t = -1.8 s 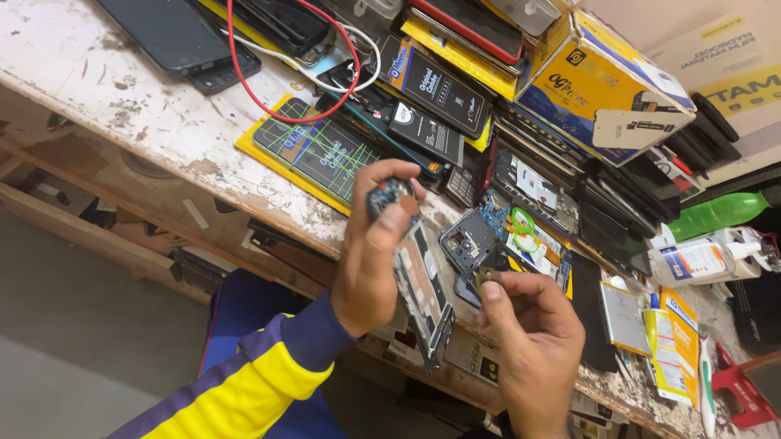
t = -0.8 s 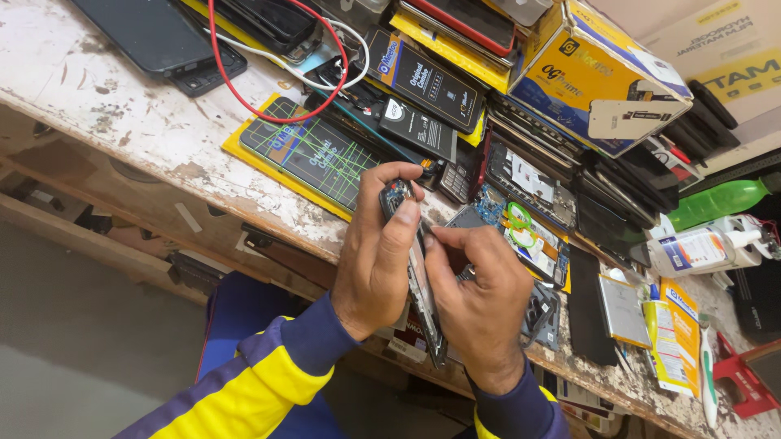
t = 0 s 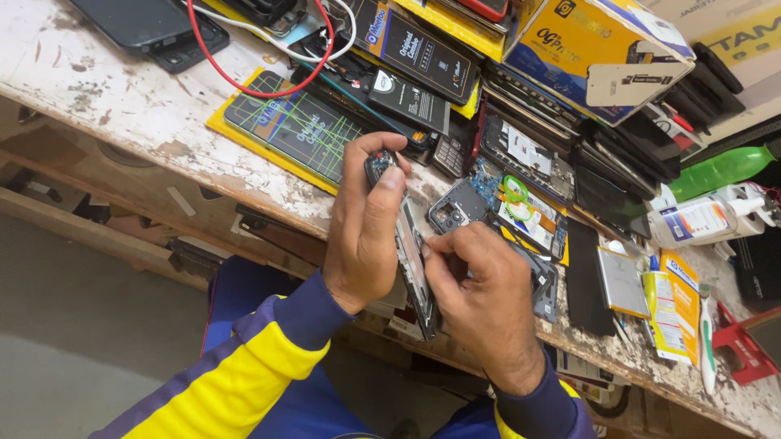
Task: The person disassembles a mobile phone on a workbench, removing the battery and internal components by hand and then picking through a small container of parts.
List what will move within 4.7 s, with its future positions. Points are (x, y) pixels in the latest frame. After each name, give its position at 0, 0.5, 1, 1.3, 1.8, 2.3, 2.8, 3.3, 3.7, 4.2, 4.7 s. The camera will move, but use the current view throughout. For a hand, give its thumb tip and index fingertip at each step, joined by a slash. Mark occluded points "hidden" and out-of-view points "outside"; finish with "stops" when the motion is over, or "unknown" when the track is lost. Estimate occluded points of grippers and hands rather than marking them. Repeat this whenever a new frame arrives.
opened smartphone chassis with copper strip: (406, 244) (407, 245) (406, 249) (399, 246) (394, 241) (390, 250) (381, 284) (392, 317) (378, 331) (378, 337) (348, 317)
left hand: (389, 175)/(398, 144) (391, 176)/(401, 144) (393, 181)/(403, 145) (377, 182)/(390, 145) (364, 178)/(383, 140) (362, 175)/(393, 142) (374, 245)/(375, 163) (395, 290)/(388, 208) (378, 318)/(378, 275) (385, 321)/(389, 275) (345, 283)/(344, 227)
right hand: (432, 253)/(434, 245) (439, 280)/(443, 274) (443, 302)/(451, 292) (455, 241)/(469, 239) (425, 242)/(427, 232) (429, 244)/(425, 247) (419, 272)/(414, 272) (417, 284)/(420, 286) (434, 308)/(437, 306) (432, 335)/(430, 317) (413, 312)/(406, 291)

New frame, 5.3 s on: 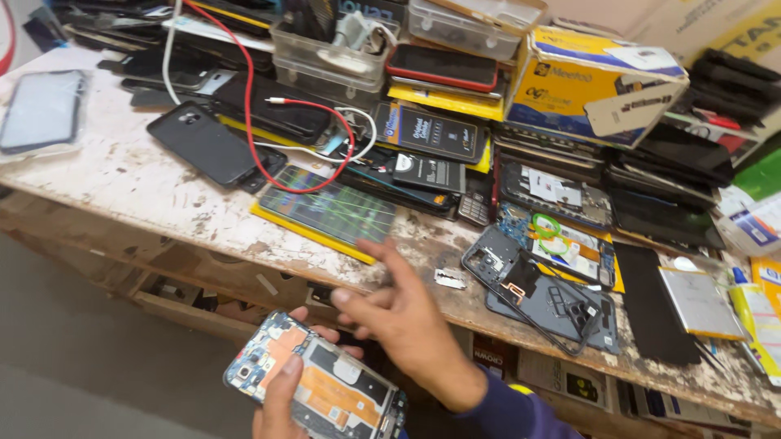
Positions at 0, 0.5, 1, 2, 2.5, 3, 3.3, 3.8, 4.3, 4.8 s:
opened smartphone chassis with copper strip: (315, 383) (318, 361) (357, 265) (379, 271) stops
double-edge razor blade: (449, 279) (449, 279) (435, 279) (405, 254) (389, 240) hidden hidden hidden hidden hidden
left hand: (290, 360)/(299, 317) (279, 333)/(301, 284) (311, 225)/(321, 180) (349, 220)/(346, 194) stops
right hand: (342, 298)/(360, 244) (429, 293)/(429, 269) (443, 294)/(441, 271) (426, 267)/(428, 261) (400, 249)/(399, 237) (397, 256)/(398, 245) (408, 266)/(405, 254) (426, 286)/(426, 278) (435, 299)/(436, 290) (420, 287)/(424, 278)

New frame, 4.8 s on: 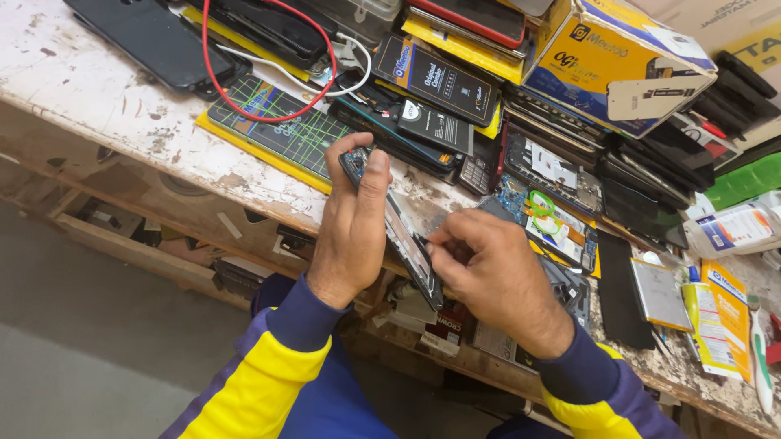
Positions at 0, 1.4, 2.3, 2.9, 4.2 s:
opened smartphone chassis with copper strip: (395, 229) (391, 235) (386, 243) (387, 243) (432, 315)
left hand: (374, 160)/(369, 139) (363, 164)/(374, 141) (365, 165)/(386, 148) (368, 169)/(387, 149) (410, 256)/(433, 196)
right hand: (435, 253)/(439, 243) (431, 263)/(431, 252) (445, 207)/(440, 191) (423, 248)/(427, 239) (470, 284)/(462, 286)

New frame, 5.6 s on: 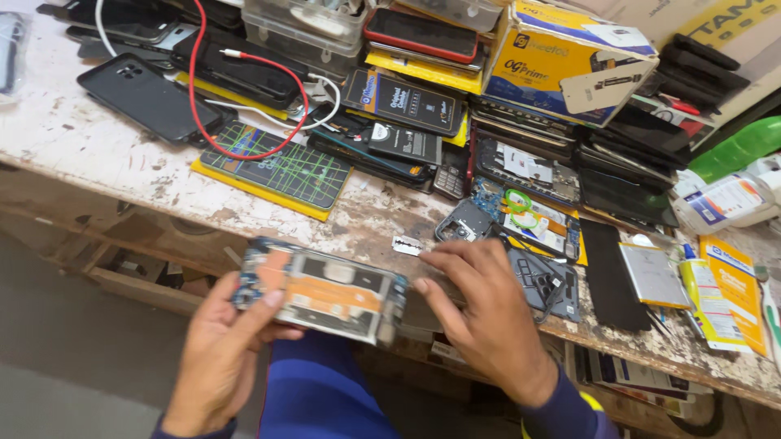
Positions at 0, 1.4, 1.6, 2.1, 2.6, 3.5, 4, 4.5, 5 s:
opened smartphone chassis with copper strip: (321, 291) (321, 199) (350, 210) (364, 218) (368, 213) (372, 211) (372, 213) stops
double-edge razor blade: (408, 246) (408, 276) (402, 269) (385, 252) (365, 245) (364, 244) (385, 252) (403, 255) (428, 257)
left hand: (273, 297)/(278, 273) (287, 206)/(259, 172) (318, 212)/(291, 174) (333, 229)/(316, 175) (339, 230)/(318, 173) stops
right hand: (424, 284)/(426, 261) (417, 286)/(417, 268) (437, 278)/(433, 262) (395, 256)/(391, 246) (374, 246)/(368, 236) (382, 253)/(369, 246) (400, 256)/(387, 252) (420, 264)/(410, 256) (441, 261)/(435, 251)

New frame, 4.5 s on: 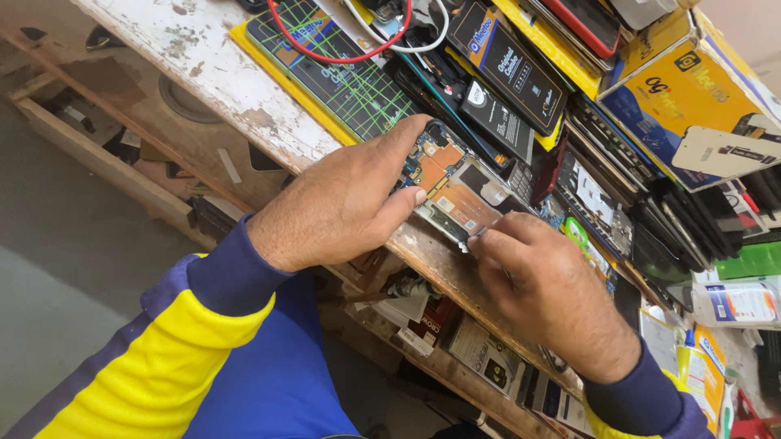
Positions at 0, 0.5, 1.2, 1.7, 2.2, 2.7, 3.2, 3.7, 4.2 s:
opened smartphone chassis with copper strip: (461, 191) (460, 192) (462, 189) (460, 193) (463, 194) (459, 192) (459, 192) (463, 193) (475, 206)
double-edge razor blade: (467, 244) (492, 255) (521, 276) (521, 284) (509, 277) (516, 285) (515, 285) (516, 282) (538, 313)
left hand: (418, 192)/(416, 113) (413, 191)/(412, 111) (426, 186)/(420, 108) (423, 189)/(418, 110) (425, 190)/(422, 112) (423, 190)/(416, 110) (424, 189)/(420, 108) (426, 191)/(419, 111) (450, 196)/(441, 143)
right hand: (487, 264)/(482, 251) (510, 268)/(509, 255) (527, 288)/(533, 278) (535, 293)/(534, 279) (526, 291)/(523, 272) (538, 291)/(544, 280) (540, 290)/(550, 288) (532, 292)/(543, 281) (561, 319)/(566, 306)

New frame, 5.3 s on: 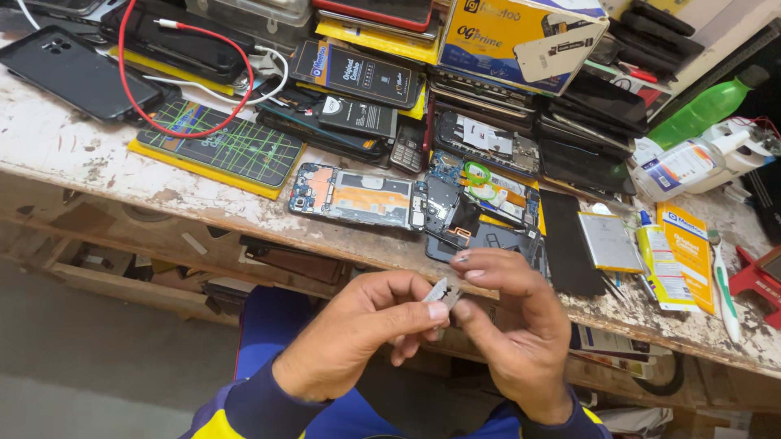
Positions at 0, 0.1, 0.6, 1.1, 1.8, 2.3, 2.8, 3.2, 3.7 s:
double-edge razor blade: (442, 296) (439, 296) (433, 300) (434, 302) (363, 276) (330, 305) (337, 287) (392, 287) (417, 265)
left hand: (436, 311)/(438, 326) (433, 309)/(432, 323) (430, 315)/(425, 329) (429, 316)/(430, 324) (362, 290)/(362, 298) (331, 319)/(329, 327) (332, 304)/(343, 310) (380, 302)/(394, 317) (329, 215)/(333, 137)
right hand: (457, 310)/(472, 288) (461, 304)/(475, 281) (450, 307)/(466, 292) (447, 309)/(462, 298) (432, 248)/(438, 241) (322, 146)/(327, 143) (348, 288)/(328, 273) (402, 290)/(397, 291) (423, 269)/(421, 271)

